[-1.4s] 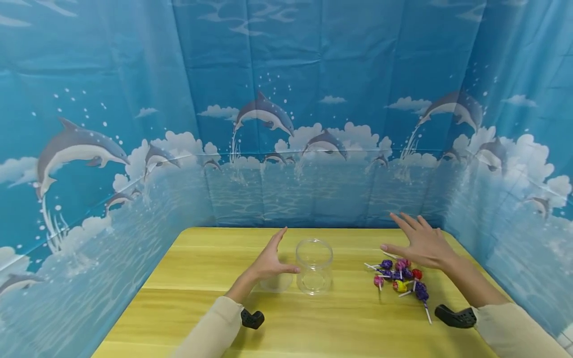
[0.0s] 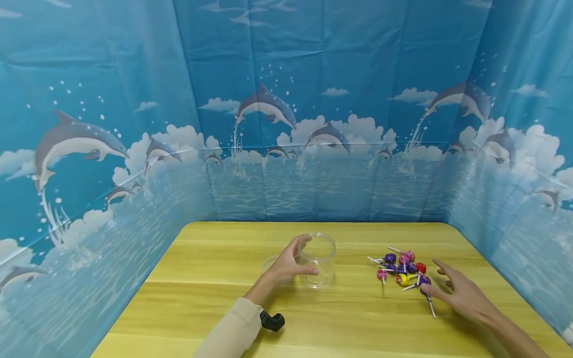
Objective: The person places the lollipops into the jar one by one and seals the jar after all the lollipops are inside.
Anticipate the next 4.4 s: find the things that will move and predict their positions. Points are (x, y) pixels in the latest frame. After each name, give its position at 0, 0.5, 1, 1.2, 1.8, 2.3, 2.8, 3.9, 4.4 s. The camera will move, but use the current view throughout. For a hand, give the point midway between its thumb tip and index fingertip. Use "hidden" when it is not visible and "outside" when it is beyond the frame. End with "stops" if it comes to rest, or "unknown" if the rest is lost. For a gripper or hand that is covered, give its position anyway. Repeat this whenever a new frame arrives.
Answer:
purple lollipop: (425, 282) (425, 282) (427, 289) (427, 286) (427, 270) (406, 254) (386, 242) (323, 234) (305, 247)
right hand: (436, 270) (439, 304) (448, 302) (449, 298) (449, 278) (427, 261) (406, 248) (344, 236) (320, 243)

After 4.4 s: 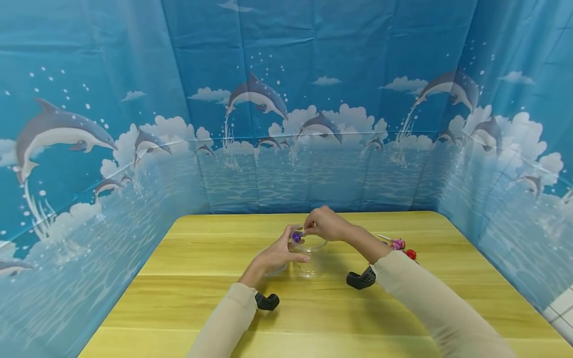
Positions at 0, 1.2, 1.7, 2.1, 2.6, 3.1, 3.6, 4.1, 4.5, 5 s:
right hand: (313, 234) (306, 241) (317, 232) (333, 229) (356, 230) (381, 237) (410, 255) (429, 278) (432, 284) (438, 279)

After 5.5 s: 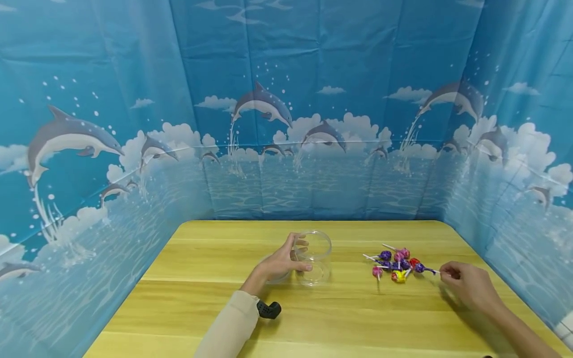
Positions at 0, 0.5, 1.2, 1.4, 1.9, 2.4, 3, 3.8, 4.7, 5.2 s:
purple lollipop: (421, 267) (402, 250) (361, 237) (353, 236) (340, 234) (323, 236) (311, 240) (303, 246) (313, 266) (313, 266)
right hand: (449, 274) (430, 256) (388, 237) (380, 235) (366, 232) (348, 232) (335, 237) (321, 239) (319, 238) (325, 235)

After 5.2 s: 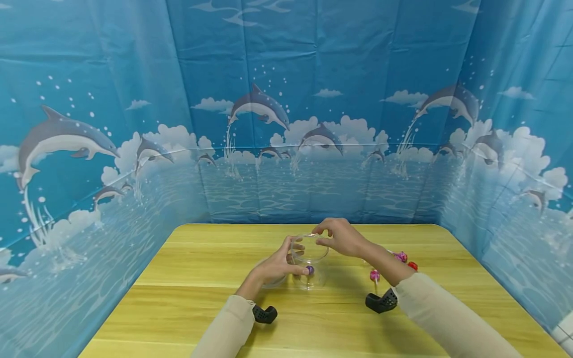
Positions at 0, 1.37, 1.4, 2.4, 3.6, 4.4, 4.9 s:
right hand: (323, 238) (393, 240) (394, 241) (415, 275) (413, 281) (412, 262) (416, 252)

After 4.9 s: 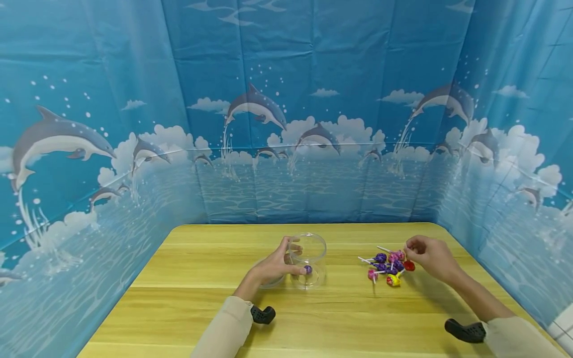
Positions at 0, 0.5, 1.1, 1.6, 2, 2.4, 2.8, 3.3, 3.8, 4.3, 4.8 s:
red lollipop: (409, 265) (400, 254) (383, 242) (370, 237) (357, 236) (349, 237) (343, 238) (336, 238) (322, 240) (316, 249) (319, 262)
right hand: (413, 250) (412, 237) (400, 227) (388, 223) (374, 222) (365, 223) (359, 223) (351, 224) (337, 225) (328, 234) (325, 247)

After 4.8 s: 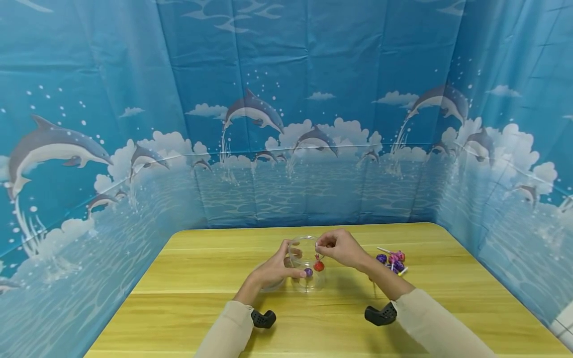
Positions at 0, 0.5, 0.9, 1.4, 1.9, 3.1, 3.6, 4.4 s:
red lollipop: (319, 265) (317, 273) (318, 277) stops
right hand: (324, 249) (324, 250) (323, 250) (325, 244) (333, 240) (363, 239) (376, 241) (396, 247)

